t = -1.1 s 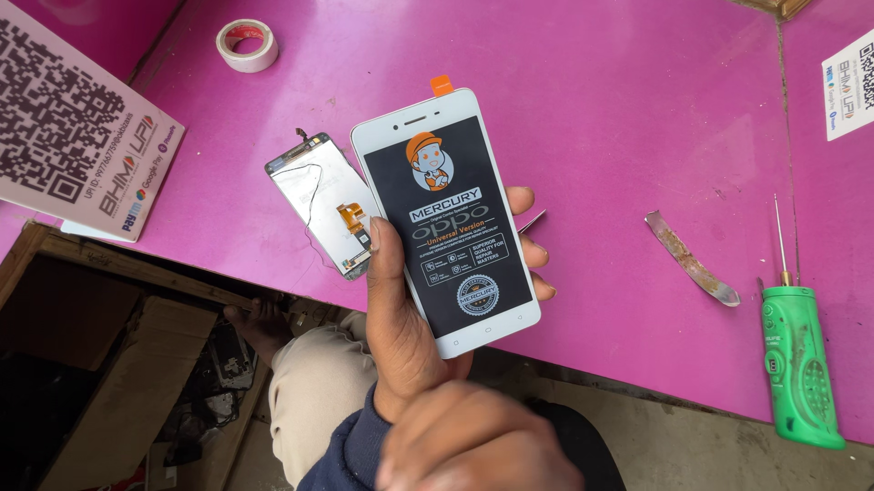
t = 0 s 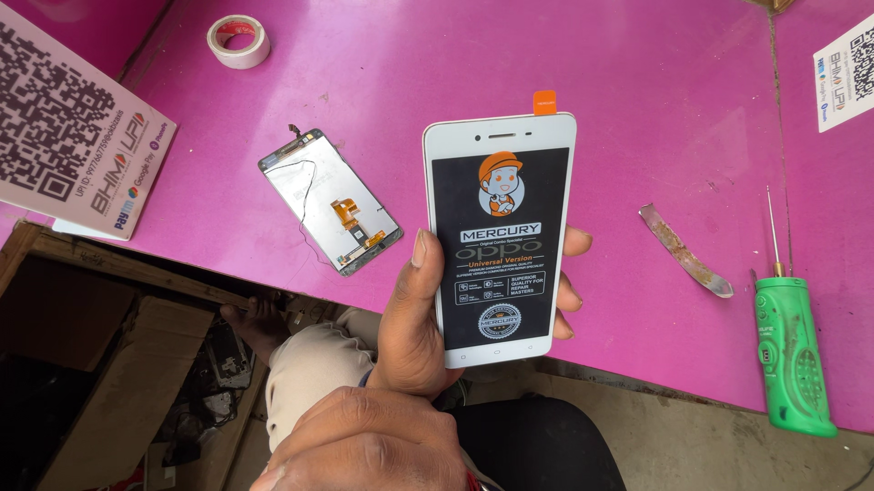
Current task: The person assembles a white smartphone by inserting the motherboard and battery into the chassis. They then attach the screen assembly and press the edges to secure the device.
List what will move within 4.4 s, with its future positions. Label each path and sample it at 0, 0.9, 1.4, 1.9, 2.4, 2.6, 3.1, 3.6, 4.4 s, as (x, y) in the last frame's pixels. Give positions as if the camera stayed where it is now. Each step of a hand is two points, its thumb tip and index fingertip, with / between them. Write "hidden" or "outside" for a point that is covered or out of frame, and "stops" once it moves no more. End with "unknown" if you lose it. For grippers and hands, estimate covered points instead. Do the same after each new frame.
left hand: (418, 232)/(536, 197) (410, 227)/(537, 207) (410, 227)/(536, 206) (404, 217)/(521, 200) (409, 220)/(517, 195) (415, 218)/(522, 192) (413, 229)/(534, 197) (418, 220)/(538, 192) (423, 238)/(519, 201)
right hand: (263, 483)/(283, 477) (265, 488)/(283, 480) (259, 484)/(278, 475) outside/(281, 466) (258, 488)/(287, 458) (262, 487)/(286, 461) (273, 490)/(296, 472) (678, 395)/(629, 376) (530, 297)/(514, 273)

